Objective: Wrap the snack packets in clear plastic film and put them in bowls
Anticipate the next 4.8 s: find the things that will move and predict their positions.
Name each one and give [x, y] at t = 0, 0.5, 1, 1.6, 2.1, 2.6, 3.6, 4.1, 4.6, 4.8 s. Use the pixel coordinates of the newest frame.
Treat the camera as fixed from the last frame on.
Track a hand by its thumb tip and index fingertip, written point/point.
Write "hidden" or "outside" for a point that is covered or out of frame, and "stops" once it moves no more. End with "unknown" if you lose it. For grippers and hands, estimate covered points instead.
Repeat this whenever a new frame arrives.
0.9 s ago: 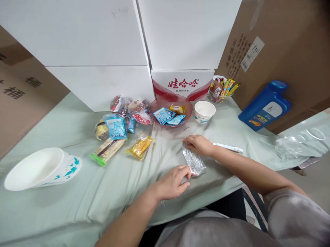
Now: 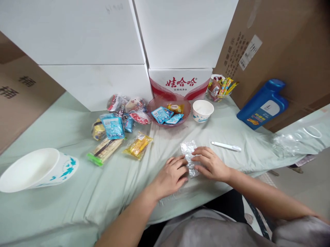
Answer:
small clear plastic film: [190, 157] [192, 157] [186, 154] [185, 151] [185, 149] [198, 115] hidden hidden hidden hidden
yellow snack packet: [138, 146] [138, 146] [138, 146] [138, 146] [138, 146] [138, 146] [189, 164] [180, 168] [185, 168] [184, 168]
white utility knife: [226, 146] [226, 146] [226, 146] [226, 146] [226, 146] [226, 146] [221, 146] [208, 167] [221, 149] [228, 153]
large clear plastic wrap: hidden hidden hidden hidden hidden hidden [196, 161] [178, 167] [181, 169] [184, 166]
left hand: [186, 177]/[189, 173] [178, 176]/[190, 161] [180, 174]/[190, 164] [182, 172]/[186, 156] [178, 166]/[182, 160] [175, 164]/[178, 158] [186, 172]/[189, 162] [183, 171]/[182, 159] [156, 154]/[155, 150] [175, 167]/[176, 157]
right hand: [195, 168]/[191, 162] [197, 171]/[192, 172] [188, 149]/[187, 148] [188, 152]/[185, 147] [191, 151]/[183, 150] [194, 116]/[199, 116] [217, 146]/[213, 143] [189, 173]/[184, 169] [217, 148]/[213, 145] [201, 170]/[194, 167]

